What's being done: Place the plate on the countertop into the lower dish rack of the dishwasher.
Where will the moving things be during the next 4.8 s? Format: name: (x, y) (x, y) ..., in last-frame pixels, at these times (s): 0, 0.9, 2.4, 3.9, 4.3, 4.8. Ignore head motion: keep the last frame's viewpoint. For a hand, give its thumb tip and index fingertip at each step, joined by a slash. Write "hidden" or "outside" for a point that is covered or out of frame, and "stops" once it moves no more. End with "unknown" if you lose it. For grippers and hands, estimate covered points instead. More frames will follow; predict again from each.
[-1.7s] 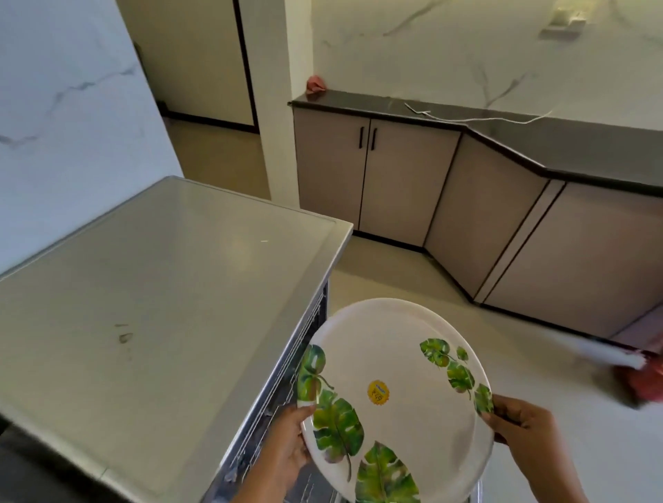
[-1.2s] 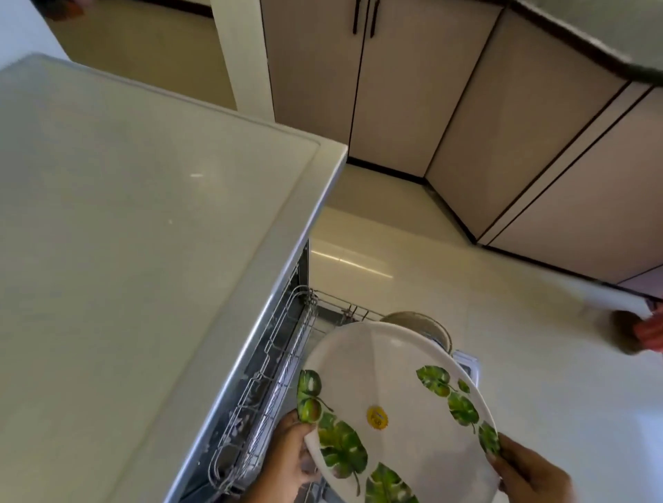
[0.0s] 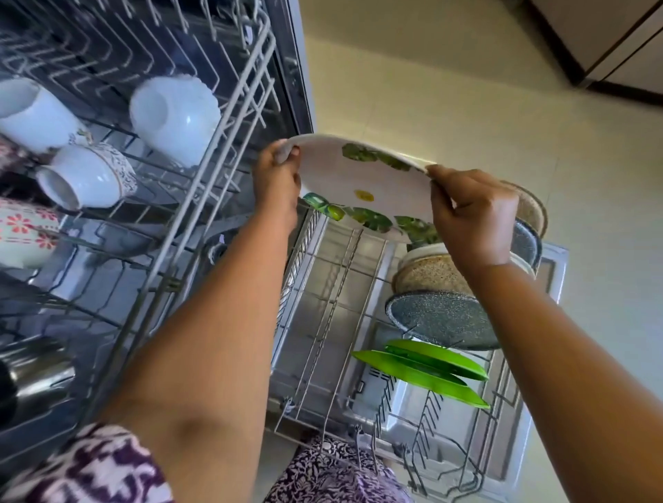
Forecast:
white plate with green leaf print: (363, 189) (350, 190) (358, 205) stops
left hand: (297, 157)/(298, 145) (302, 194)/(285, 168) unknown
right hand: (441, 174)/(433, 166) (403, 181)/(391, 167) unknown

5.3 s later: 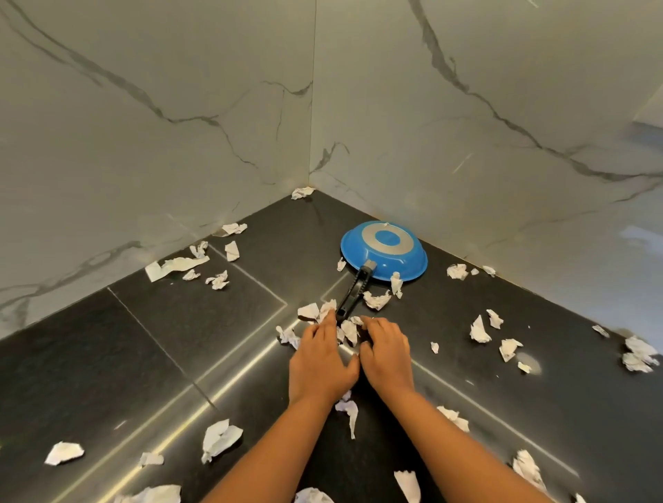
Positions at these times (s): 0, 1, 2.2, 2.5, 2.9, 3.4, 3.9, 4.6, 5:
blue frying pan with black handle: (384, 249) (360, 258) (443, 429) outside outside hidden hidden hidden outside
left hand: (360, 345)/(330, 302) (372, 356)/(330, 293) (394, 383)/(398, 388) (477, 444)/(499, 471) outside unknown
right hand: (363, 335)/(359, 319) (366, 334)/(383, 331) outside outside unknown

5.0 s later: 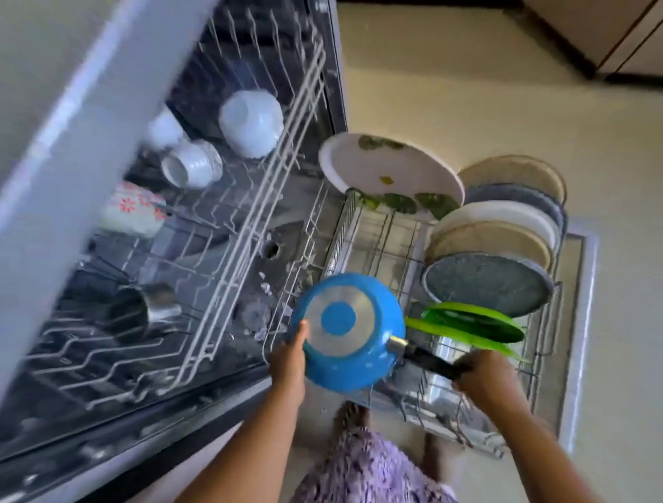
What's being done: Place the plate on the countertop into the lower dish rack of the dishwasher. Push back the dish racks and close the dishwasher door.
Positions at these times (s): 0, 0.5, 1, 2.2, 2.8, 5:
wire dish rack with plate tines: (414, 306) (414, 306) (414, 306) (414, 306) (414, 306) (253, 248)
left hand: (307, 316)/(309, 341) (305, 337)/(299, 336) (311, 338)/(299, 340) (333, 351)/(320, 352) (392, 337)/(360, 312) (333, 256)/(306, 236)
right hand: (457, 388)/(451, 378) (424, 371)/(419, 360) (435, 366)/(427, 352) (464, 377)/(454, 360) (552, 354)/(546, 343) (338, 299)/(348, 276)

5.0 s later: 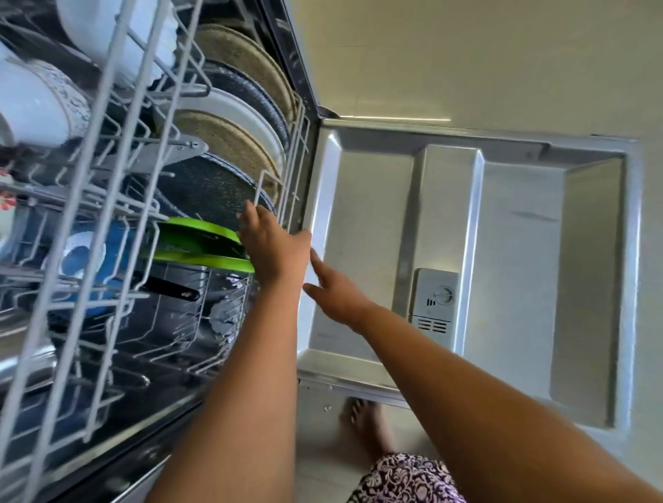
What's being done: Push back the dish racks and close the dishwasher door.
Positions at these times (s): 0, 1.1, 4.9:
wire dish rack with plate tines: (181, 233) (302, 250) hidden
left hand: (302, 227)/(262, 206) (536, 311)/(520, 288) unknown
right hand: (318, 284)/(328, 251) (651, 347)/(616, 358) unknown

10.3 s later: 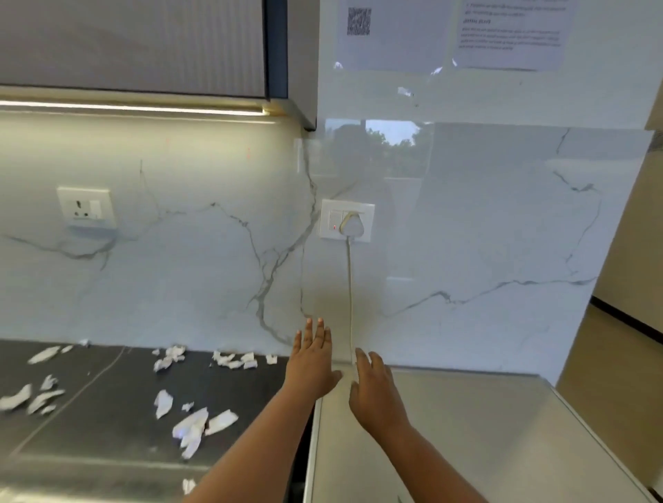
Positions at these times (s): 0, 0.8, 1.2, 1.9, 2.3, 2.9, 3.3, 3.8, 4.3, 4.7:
left hand: (342, 364)/(325, 320) outside outside outside outside outside outside outside outside outside
right hand: (356, 378)/(358, 343) outside outside outside outside outside outside outside outside outside

